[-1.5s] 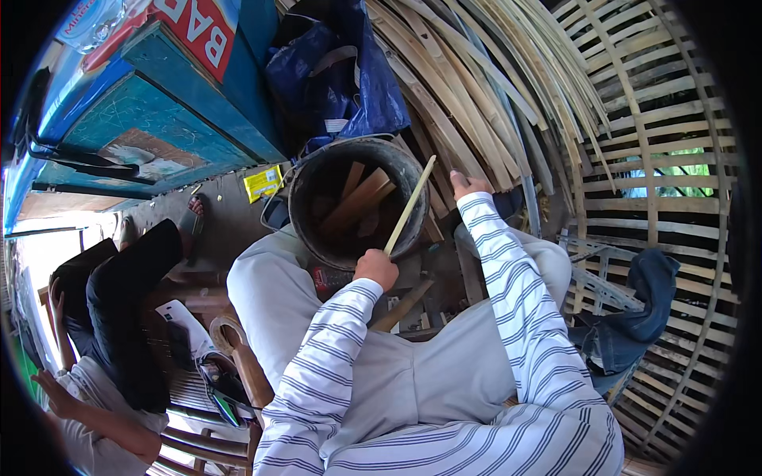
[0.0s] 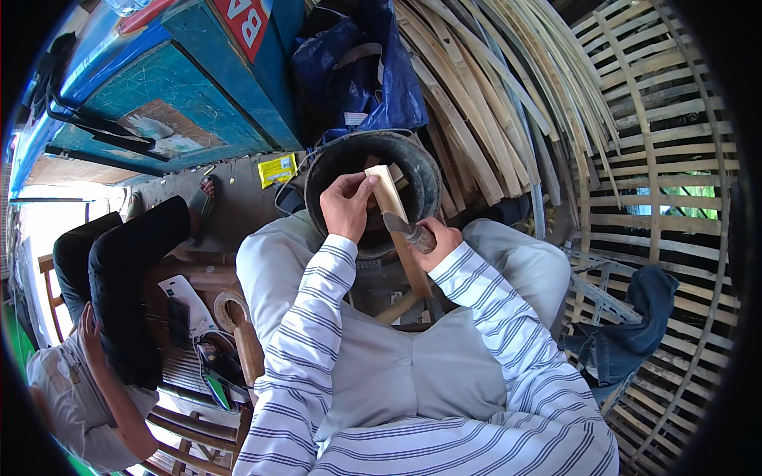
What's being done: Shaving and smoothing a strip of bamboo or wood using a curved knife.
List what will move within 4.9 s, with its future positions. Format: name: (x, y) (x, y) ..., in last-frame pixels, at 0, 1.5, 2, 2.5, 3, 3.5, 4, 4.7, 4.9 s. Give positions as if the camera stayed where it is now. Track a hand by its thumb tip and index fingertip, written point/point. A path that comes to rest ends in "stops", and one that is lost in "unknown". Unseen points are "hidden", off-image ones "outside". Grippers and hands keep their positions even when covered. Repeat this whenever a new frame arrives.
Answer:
short pale bamboo strip: (398, 226) (420, 239) (428, 216) (416, 191) (412, 190) (412, 192) (412, 192) (415, 203) (415, 203)
curved knife: (411, 233) (430, 208) (526, 170) (432, 204) (437, 207) (435, 209) (439, 199) (426, 218) (435, 201)
left hand: (371, 177)/(366, 176) (364, 215)/(380, 163) (367, 221)/(363, 211) (402, 232)/(387, 228) (406, 235)/(395, 238) (399, 233)/(387, 232) (398, 233)/(385, 235) (400, 244)/(388, 243) (399, 245)/(388, 243)
right hand: (412, 245)/(418, 226) (427, 244)/(440, 212) (508, 181)/(507, 185) (433, 217)/(454, 217) (440, 225)/(453, 214) (437, 220)/(446, 224) (447, 210)/(456, 209) (435, 224)/(444, 220) (438, 211)/(448, 209)

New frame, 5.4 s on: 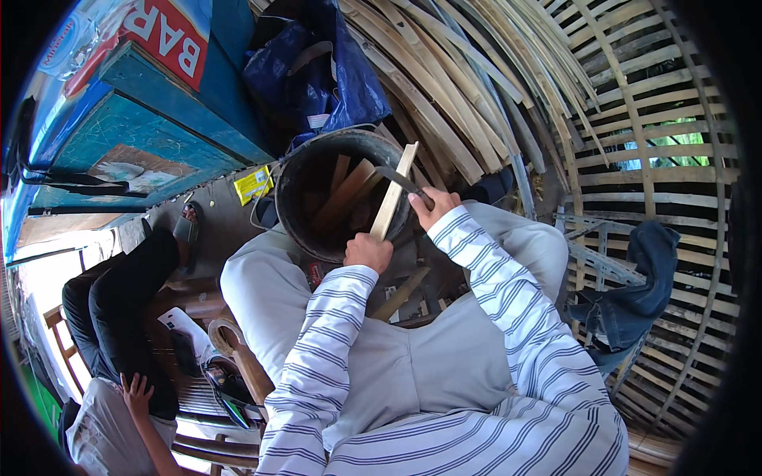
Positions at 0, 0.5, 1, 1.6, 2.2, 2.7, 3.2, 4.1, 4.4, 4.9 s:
short pale bamboo strip: (392, 198) (391, 194) (391, 194) (384, 194) (385, 198) (386, 203) (381, 209) (378, 189) stops
curved knife: (411, 187) (417, 180) (420, 175) (388, 219) (390, 221) (403, 202) (410, 187) (413, 184) (423, 158) (420, 149)
right hand: (411, 198)/(422, 192) (418, 189)/(427, 190) (420, 184)/(431, 182) (393, 230)/(404, 218) (398, 232)/(407, 222) (410, 212)/(422, 205) (414, 196)/(429, 190) (416, 196)/(428, 187) (424, 166)/(437, 162) (425, 158)/(432, 157)

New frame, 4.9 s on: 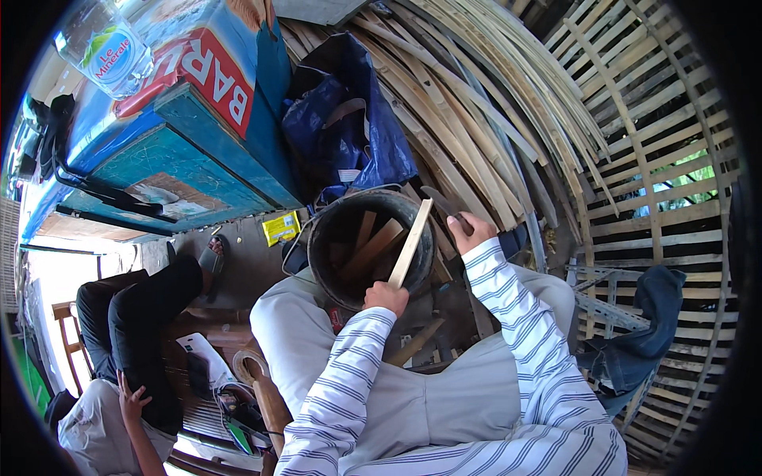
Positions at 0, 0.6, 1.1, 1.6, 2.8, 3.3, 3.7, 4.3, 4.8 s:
short pale bamboo strip: (408, 249) (418, 246) (425, 246) (436, 240) (408, 268) (415, 263) (425, 255) (419, 248) (411, 239)
curved knife: (449, 209) (475, 240) (466, 237) (461, 233) (438, 270) (442, 261) (451, 254) (555, 223) (479, 231)
left hand: (398, 291)/(386, 290) (418, 287)/(391, 279) (413, 273)/(410, 271) (432, 276)/(423, 270) (373, 246)/(371, 239) (349, 233)/(349, 235) (376, 269)/(370, 249) (382, 280)/(377, 267) (400, 283)/(386, 279)
right hand: (452, 218)/(459, 217) (475, 243)/(469, 253) (439, 249)/(447, 255) (433, 258)/(445, 250) (447, 281)/(448, 261) (458, 274)/(457, 257) (465, 270)/(467, 254) (522, 224)/(525, 224) (461, 237)/(464, 246)

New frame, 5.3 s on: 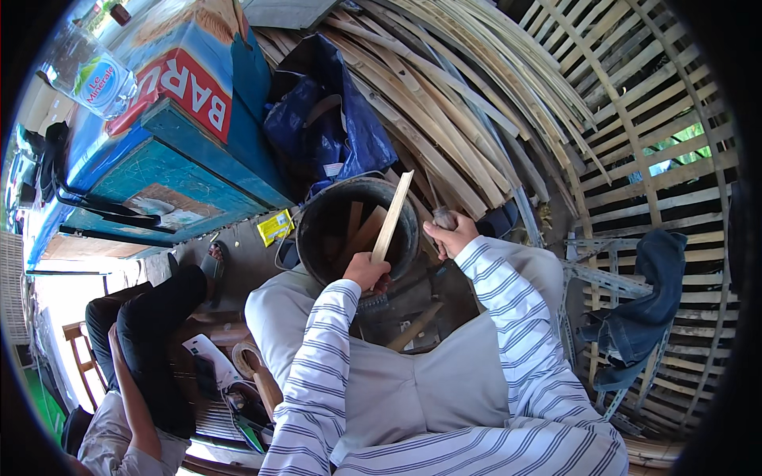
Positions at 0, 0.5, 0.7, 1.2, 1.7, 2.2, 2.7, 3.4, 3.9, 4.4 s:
curved knife: (443, 218) (492, 193) (442, 217) (449, 194) (427, 220) (529, 181) (436, 235) (401, 248) (394, 260) (391, 259)
right hand: (425, 224)/(436, 228) (471, 193)/(471, 197) (427, 225)/(434, 217) (441, 204)/(433, 211) (427, 237)/(431, 233) (513, 192)/(505, 185) (427, 242)/(444, 234) (413, 260)/(417, 245) (410, 266)/(410, 251) (408, 271)/(409, 257)

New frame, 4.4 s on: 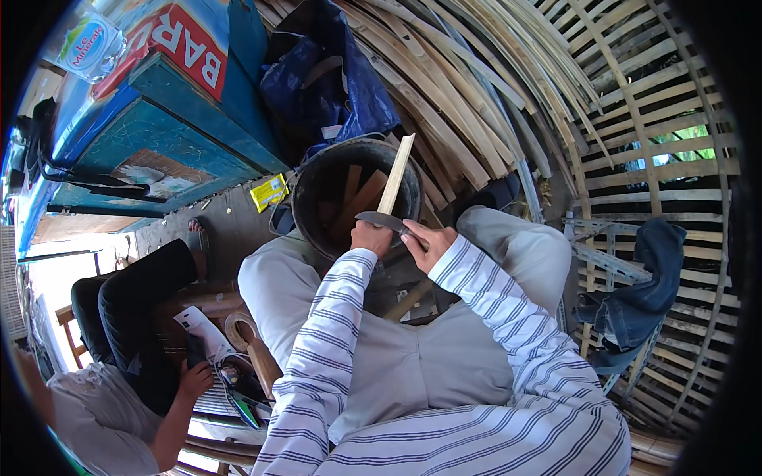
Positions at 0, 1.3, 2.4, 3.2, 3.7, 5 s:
curved knife: (392, 224) (402, 201) (396, 210) (405, 199) (417, 181) (411, 183)
left hand: (395, 222)/(378, 219) (393, 221)/(383, 224) (388, 227)/(374, 228) (394, 228)/(380, 229) (394, 238)/(379, 224) (389, 230)/(377, 232)
right hand: (410, 237)/(411, 223) (412, 214)/(415, 199) (407, 224)/(410, 207) (418, 212)/(422, 200) (420, 203)/(428, 190) (414, 196)/(427, 187)

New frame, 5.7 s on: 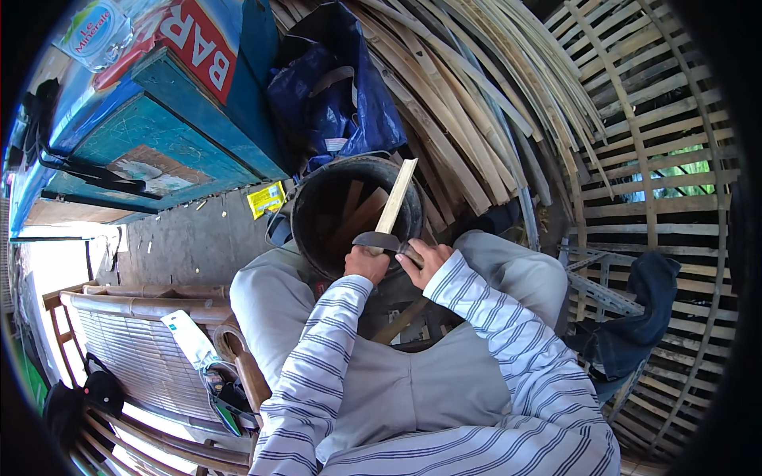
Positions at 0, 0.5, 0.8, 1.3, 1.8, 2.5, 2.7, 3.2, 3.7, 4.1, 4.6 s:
short pale bamboo strip: (392, 208) (394, 210) (391, 205) (390, 209) (388, 212) (390, 211) (388, 211) (389, 212) (392, 217) (392, 219) (393, 226)
curved knife: (389, 244) (418, 208) (403, 220) (401, 221) (397, 228) (417, 204) (402, 225) (407, 217) (394, 238) (430, 198) (408, 234)
right hand: (401, 258)/(414, 247) (420, 223)/(434, 219) (409, 234)/(421, 222) (405, 237)/(420, 229) (406, 242)/(419, 235) (421, 214)/(433, 216) (408, 238)/(421, 231) (411, 235)/(427, 225) (406, 253)/(419, 238) (431, 209)/(446, 203) (419, 245)/(432, 238)

